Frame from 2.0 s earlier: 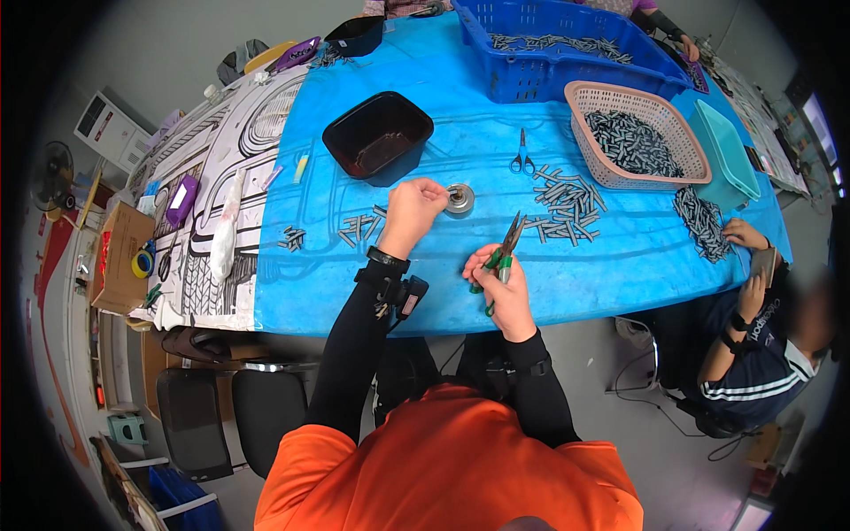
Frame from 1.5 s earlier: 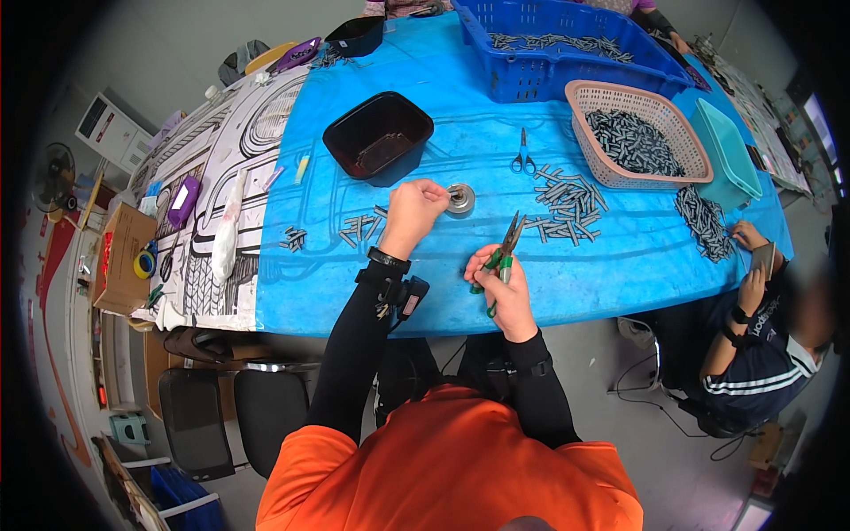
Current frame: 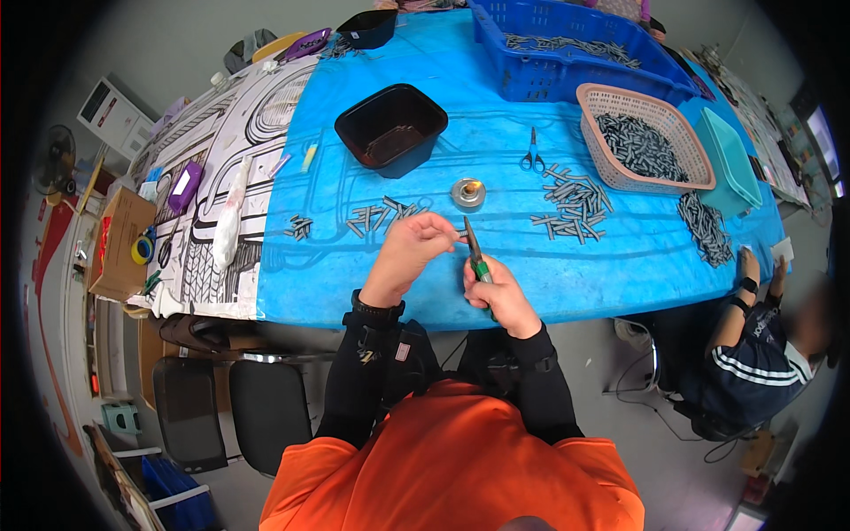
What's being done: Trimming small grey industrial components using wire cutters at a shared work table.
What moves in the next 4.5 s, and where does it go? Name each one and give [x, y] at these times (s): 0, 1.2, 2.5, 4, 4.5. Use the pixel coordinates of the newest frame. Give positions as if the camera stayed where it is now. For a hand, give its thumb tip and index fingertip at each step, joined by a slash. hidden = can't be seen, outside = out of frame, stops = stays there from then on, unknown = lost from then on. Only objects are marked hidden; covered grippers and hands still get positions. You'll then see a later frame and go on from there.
green-handled pliers: [478, 263] [502, 250] stops
left hand: [456, 235]/[454, 232] [389, 237]/[378, 223] [464, 276]/[463, 270] stops
right hand: [469, 291]/[470, 279] [493, 283]/[483, 256] [476, 271]/[485, 256] stops

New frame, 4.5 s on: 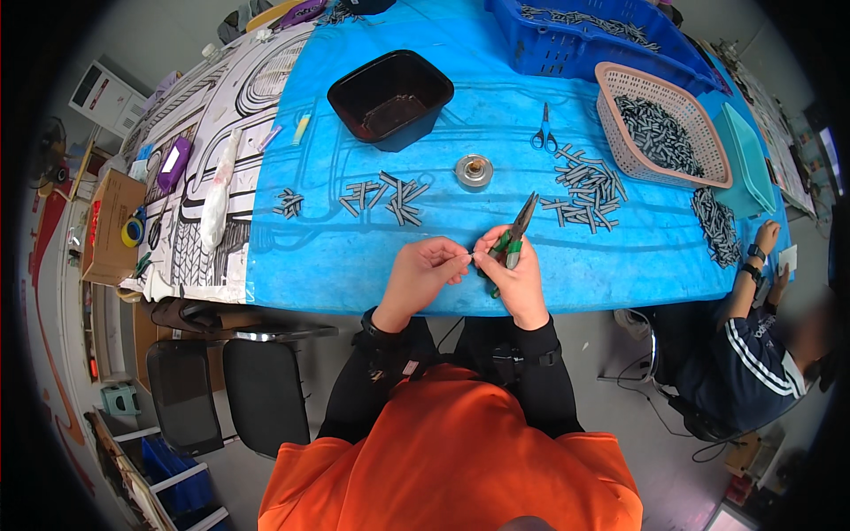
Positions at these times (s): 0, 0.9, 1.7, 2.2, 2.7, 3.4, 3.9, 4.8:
green-handled pliers: [511, 239] [510, 238] [508, 238] [505, 237] [480, 246] [483, 246] [509, 246] [504, 246]
small grey component: [470, 255] [467, 245] [463, 165] [457, 168] [462, 214] [464, 216] hidden hidden
left hand: [466, 258]/[466, 257] [458, 249]/[459, 250] [459, 165]/[449, 165] [448, 171]/[441, 172] [451, 215]/[451, 214] [458, 220]/[458, 221] [327, 206]/[321, 206] [401, 227]/[402, 219]
right hand: [476, 255]/[486, 238] [483, 252]/[488, 237] [483, 258]/[485, 238] [482, 260]/[483, 236] [469, 278]/[453, 230] [474, 277]/[470, 258] [503, 279]/[492, 249] [485, 271]/[486, 252]

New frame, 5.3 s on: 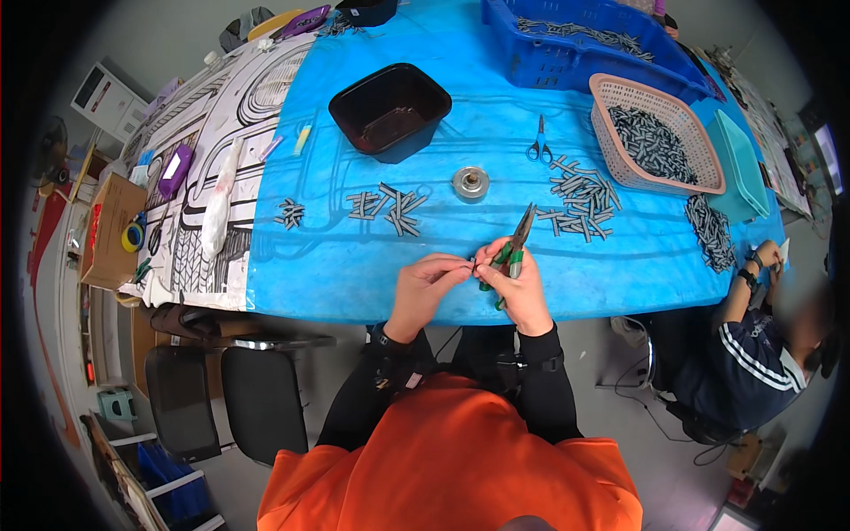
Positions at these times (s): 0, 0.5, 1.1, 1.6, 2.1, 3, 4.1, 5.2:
green-handled pliers: [513, 250] [506, 251] [514, 250] [513, 250] [512, 251] [515, 247] [510, 248] [479, 258]
small grey component: [473, 265] [470, 271] [475, 266] [473, 268] [473, 269] [450, 190] [459, 179] [465, 225]
left hand: [462, 271]/[467, 262] [465, 274]/[455, 254] [470, 271]/[469, 265] [469, 272]/[469, 271] [471, 276]/[470, 272] [445, 193]/[439, 194] [457, 179]/[448, 183] [457, 225]/[457, 225]
right hand: [480, 269]/[488, 254] [475, 269]/[484, 254] [481, 263]/[492, 251] [479, 268]/[489, 251] [479, 264]/[492, 251] [489, 262]/[495, 245] [485, 267]/[489, 246] [464, 286]/[454, 245]

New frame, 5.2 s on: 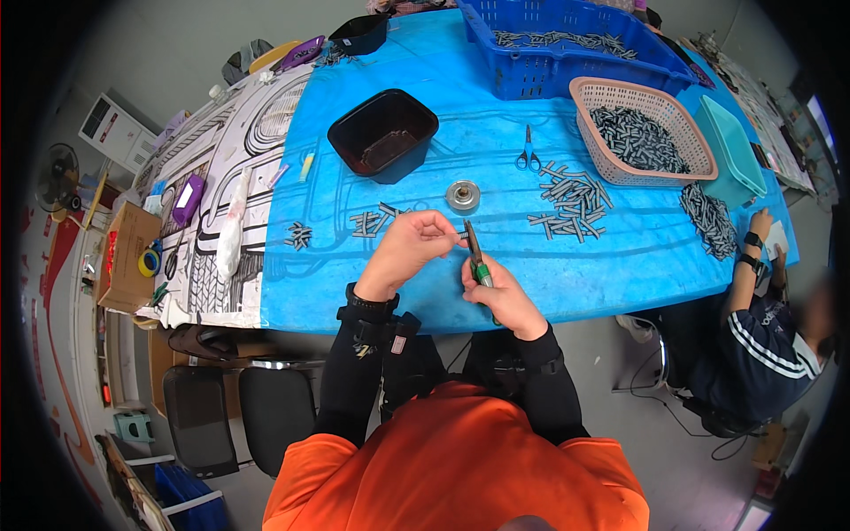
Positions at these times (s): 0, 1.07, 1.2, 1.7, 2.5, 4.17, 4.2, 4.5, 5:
green-handled pliers: [479, 267] [505, 261] [505, 261] [505, 261] [481, 270] [511, 272] stops
left hand: [455, 237]/[455, 237] [325, 236]/[321, 235] [301, 234]/[293, 229] [404, 239]/[390, 227] [385, 252]/[384, 250] [414, 278]/[418, 272] stops
right hand: [467, 295]/[455, 256] [500, 295]/[491, 268] [499, 295]/[490, 268] [498, 296]/[488, 269] [482, 293]/[492, 265] [666, 276]/[688, 280] [663, 276]/[686, 279] [511, 299]/[526, 269] [457, 302]/[467, 272]

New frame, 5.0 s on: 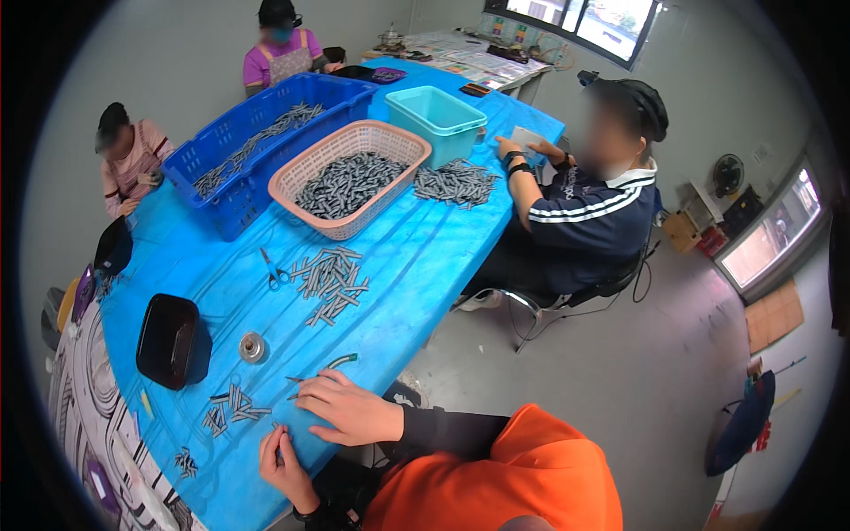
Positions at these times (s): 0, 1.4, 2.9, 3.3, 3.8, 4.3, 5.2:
small grey component: [278, 427] hidden [302, 435] [306, 436] [304, 438] [305, 438] [286, 478]
left hand: [284, 436]/[279, 427] [270, 475]/[275, 470] [301, 441]/[294, 436] [307, 445]/[298, 436] [308, 446]/[296, 438] [308, 446]/[297, 437] [288, 472]/[282, 470]
right hand: [316, 431]/[299, 406] [338, 462]/[280, 399] [310, 433]/[311, 428] [315, 434]/[317, 429] [314, 437]/[318, 435] [313, 438]/[316, 436] [368, 463]/[295, 374]

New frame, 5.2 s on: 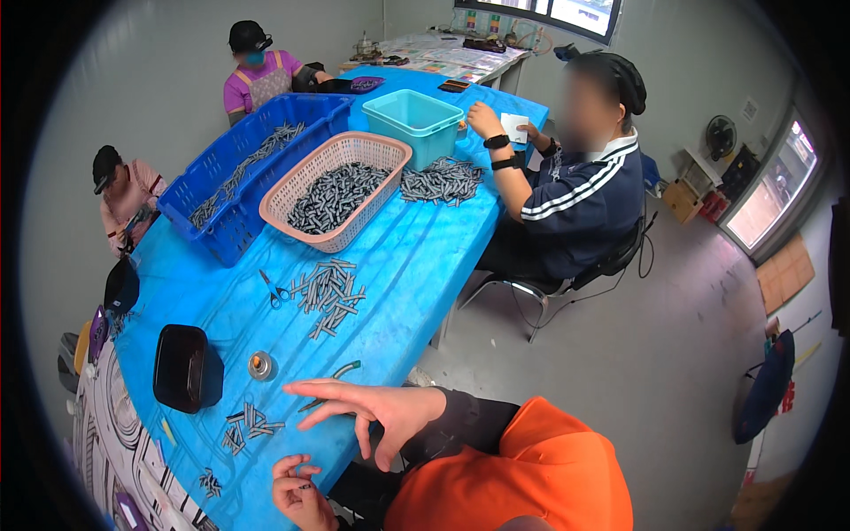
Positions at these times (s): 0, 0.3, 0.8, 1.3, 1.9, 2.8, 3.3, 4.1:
small grey component: [303, 486] [307, 471] [321, 449] [339, 418] [351, 419] [337, 423] [332, 430] [338, 501]
left hand: [305, 480]/[299, 478] [309, 474]/[304, 476] [322, 453]/[314, 456] [340, 429]/[339, 430] [350, 427]/[352, 424] [340, 430]/[340, 431] [332, 433]/[331, 434] [337, 494]/[334, 492]
right hand: [374, 464]/[295, 384] [345, 401]/[347, 392] [400, 458]/[409, 456] [358, 420]/[343, 411] [354, 415]/[347, 412] [345, 417]/[343, 415] [337, 432]/[335, 429] [457, 416]/[468, 454]

